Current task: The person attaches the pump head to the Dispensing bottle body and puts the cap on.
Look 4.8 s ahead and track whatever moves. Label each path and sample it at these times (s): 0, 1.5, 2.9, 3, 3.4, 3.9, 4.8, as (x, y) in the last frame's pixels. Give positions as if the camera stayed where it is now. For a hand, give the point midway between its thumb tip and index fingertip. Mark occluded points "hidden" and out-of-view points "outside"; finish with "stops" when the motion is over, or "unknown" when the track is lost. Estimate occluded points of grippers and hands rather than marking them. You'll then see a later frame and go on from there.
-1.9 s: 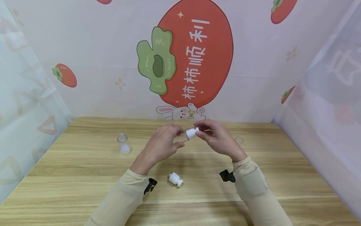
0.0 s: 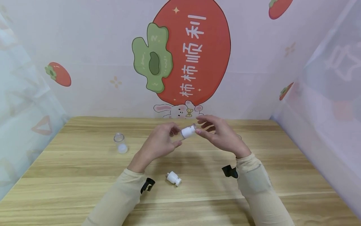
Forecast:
clear bottle with white pump and cap: (182, 134) (154, 129) (146, 128) stops
left hand: (178, 139) (151, 130) (142, 128) (142, 128) (140, 122) (128, 119) (119, 142)
right hand: (193, 127) (188, 140) (185, 148) (184, 148) (181, 151) (174, 161) (168, 170)

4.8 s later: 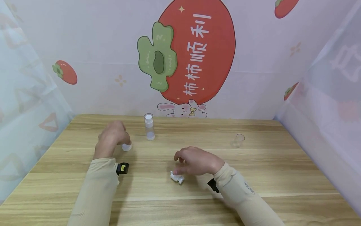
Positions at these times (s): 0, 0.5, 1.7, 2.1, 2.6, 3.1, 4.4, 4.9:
clear bottle body: (126, 144) (126, 142) (135, 113) (145, 111) (156, 116) (163, 120) (170, 129) (174, 132)
white pump head: (177, 178) (178, 177) (175, 175) (176, 173) (176, 171) (178, 162) (193, 143) (198, 135)
left hand: (124, 140) (123, 141) (133, 113) (144, 113) (154, 116) (160, 122) (166, 133) (169, 136)
right hand: (171, 168) (170, 172) (171, 179) (171, 178) (171, 176) (172, 166) (187, 144) (191, 138)

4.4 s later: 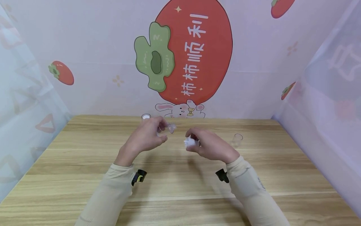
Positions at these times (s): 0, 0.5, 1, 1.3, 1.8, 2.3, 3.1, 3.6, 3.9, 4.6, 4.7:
clear bottle body: (167, 129) (170, 132) (174, 134) (174, 135) (176, 135) (176, 135) (177, 135) stops
white pump head: (191, 143) (195, 135) (199, 129) (199, 127) (198, 126) (197, 126) (194, 128) (193, 129) stops
left hand: (163, 133) (167, 136) (172, 138) (173, 139) (173, 138) (172, 138) (175, 139) (176, 139) stops
right hand: (184, 145) (189, 138) (192, 132) (192, 131) (193, 128) (192, 128) (190, 131) (188, 132) stops

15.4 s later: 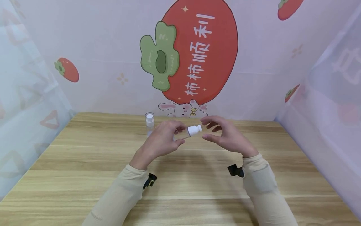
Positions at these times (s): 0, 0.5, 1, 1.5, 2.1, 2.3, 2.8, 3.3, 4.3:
clear plastic cap: (242, 141) (242, 141) (242, 141) (242, 141) (239, 140) (239, 140) (238, 140) (237, 133) (228, 124)
right hand: (199, 130) (215, 124) (225, 128) (230, 135) (233, 138) (233, 140) (233, 141) (234, 134) (223, 125)

